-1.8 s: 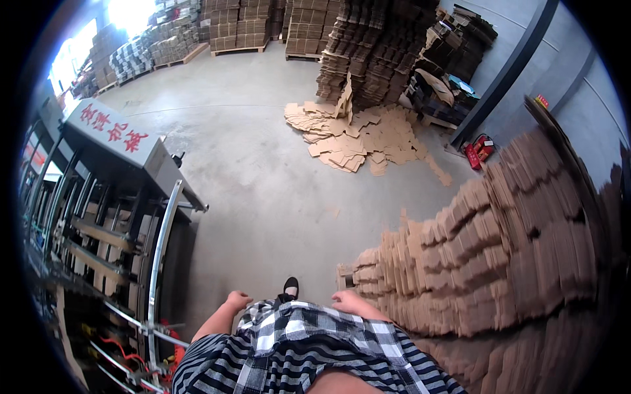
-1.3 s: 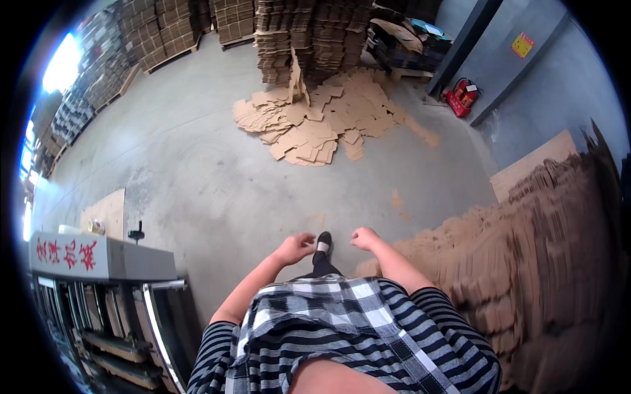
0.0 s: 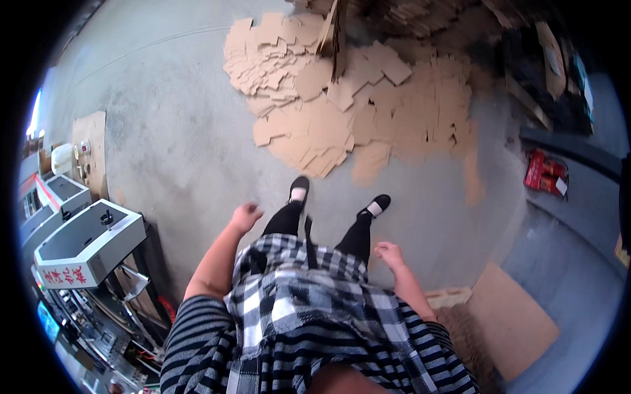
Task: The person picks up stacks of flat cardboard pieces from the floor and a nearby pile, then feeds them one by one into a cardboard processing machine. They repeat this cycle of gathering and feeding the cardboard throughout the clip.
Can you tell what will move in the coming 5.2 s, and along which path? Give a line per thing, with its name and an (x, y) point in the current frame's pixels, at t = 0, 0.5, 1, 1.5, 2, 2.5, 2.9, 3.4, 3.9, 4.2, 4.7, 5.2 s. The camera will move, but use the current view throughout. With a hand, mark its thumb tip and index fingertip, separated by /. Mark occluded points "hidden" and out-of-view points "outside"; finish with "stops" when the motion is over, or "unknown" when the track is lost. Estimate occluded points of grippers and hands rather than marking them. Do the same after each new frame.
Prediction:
bunch of flat die-cut cardboard sheets: (336, 34) (336, 34) (342, 15) (377, 60) (353, 110) (340, 137) (340, 134) (336, 136) (338, 138) (333, 137) stops
flat die-cut cardboard sheet: hidden hidden hidden hidden hidden hidden hidden (411, 107) (437, 128) (415, 130) (392, 122) (406, 106)
left hand: (262, 214)/(256, 207) (337, 193)/(331, 184) (326, 154)/(323, 144) (308, 120)/(306, 110) (327, 130)/(330, 126) (318, 129)/(320, 127) (316, 127)/(317, 125) (311, 125)/(313, 121) (311, 125)/(312, 119) (306, 126)/(308, 121) stops
right hand: (375, 248)/(376, 245) (329, 87)/(352, 62) (332, 36)/(352, 28) (394, 69)/(395, 65) (391, 126)/(391, 125) (421, 115)/(418, 113) (425, 113)/(422, 109) (469, 117)/(465, 113) (480, 134)/(475, 131) (458, 120)/(453, 118) (433, 113)/(431, 112) (443, 109)/(444, 106)

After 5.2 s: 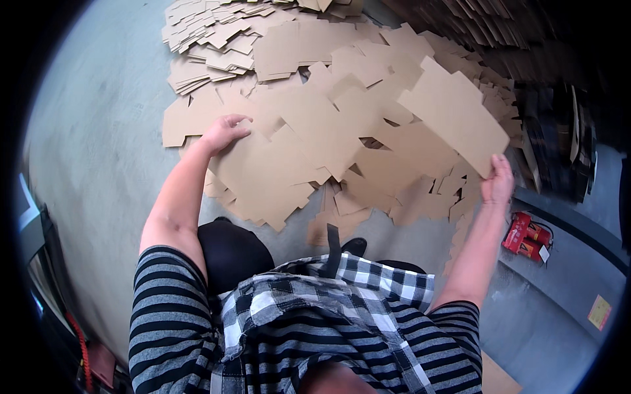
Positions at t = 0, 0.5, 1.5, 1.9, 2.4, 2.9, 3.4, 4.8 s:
bunch of flat die-cut cardboard sheets: (286, 153) (292, 154) (285, 151) (283, 162) (278, 167) (279, 167) (298, 147) (343, 129)
flat die-cut cardboard sheet: (434, 133) (458, 85) (364, 124) (369, 93) (371, 117) (325, 149) hidden hidden
left hand: (248, 132)/(253, 122) (251, 133)/(256, 123) (254, 129)/(254, 117) (255, 130)/(256, 118) (255, 128)/(258, 118) (255, 128)/(260, 123) (259, 126)/(264, 122) (282, 155)/(279, 131)
right hand: (495, 157)/(496, 152) (484, 147)/(491, 137) (389, 98)/(369, 96) (359, 118)/(374, 114) (380, 147)/(385, 149) (339, 187)/(340, 184) (305, 191)/(312, 184) (324, 161)/(323, 154)

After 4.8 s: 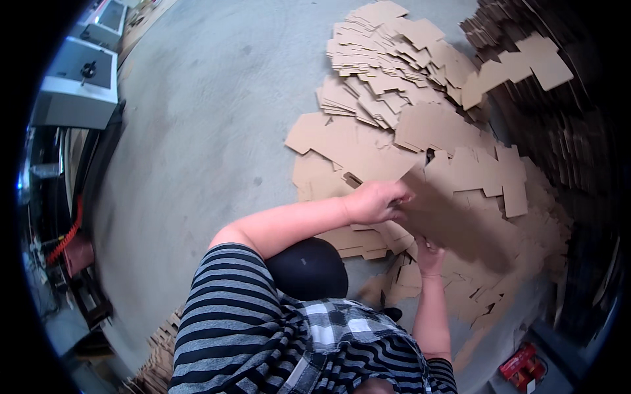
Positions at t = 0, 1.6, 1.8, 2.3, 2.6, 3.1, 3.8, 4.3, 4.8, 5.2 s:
bunch of flat die-cut cardboard sheets: (449, 219) (338, 142) (346, 163) (337, 158) (320, 163) (353, 175) (390, 189) (397, 191) (397, 189) (407, 184)
brown die-cut cardboard sheet: (518, 67) (518, 67) (518, 67) (518, 67) (544, 75) (513, 114) (453, 219) (429, 191) (423, 185) (416, 184)
left hand: (400, 215)/(408, 197) (320, 141)/(315, 132) (329, 159)/(326, 148) (319, 159)/(313, 148) (301, 169)/(295, 156) (333, 171)/(333, 159) (386, 171)/(392, 162) (384, 180)/(391, 171) (377, 172)/(384, 162) (384, 171)/(390, 160)
right hand: (418, 234)/(419, 229) (401, 227)/(400, 233) (405, 222)/(417, 228) (447, 178)/(456, 188) (520, 78)/(533, 76) (564, 125)/(570, 111) (463, 191)/(448, 182) (366, 225)/(367, 226) (409, 220)/(415, 202) (422, 223)/(436, 214)

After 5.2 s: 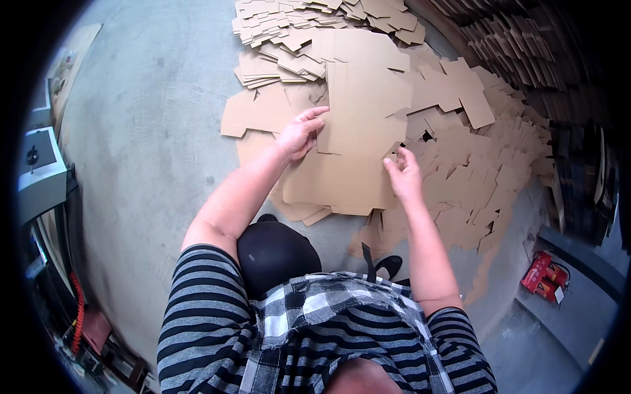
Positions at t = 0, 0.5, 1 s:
bunch of flat die-cut cardboard sheets: (353, 128) (328, 127) (296, 126)
brown die-cut cardboard sheet: (357, 123) (326, 128) (292, 129)
left hand: (323, 123)/(328, 111) (314, 123)/(303, 114) (281, 118)/(274, 113)
right hand: (384, 162)/(397, 149) (337, 176)/(343, 159) (381, 123)/(392, 124)

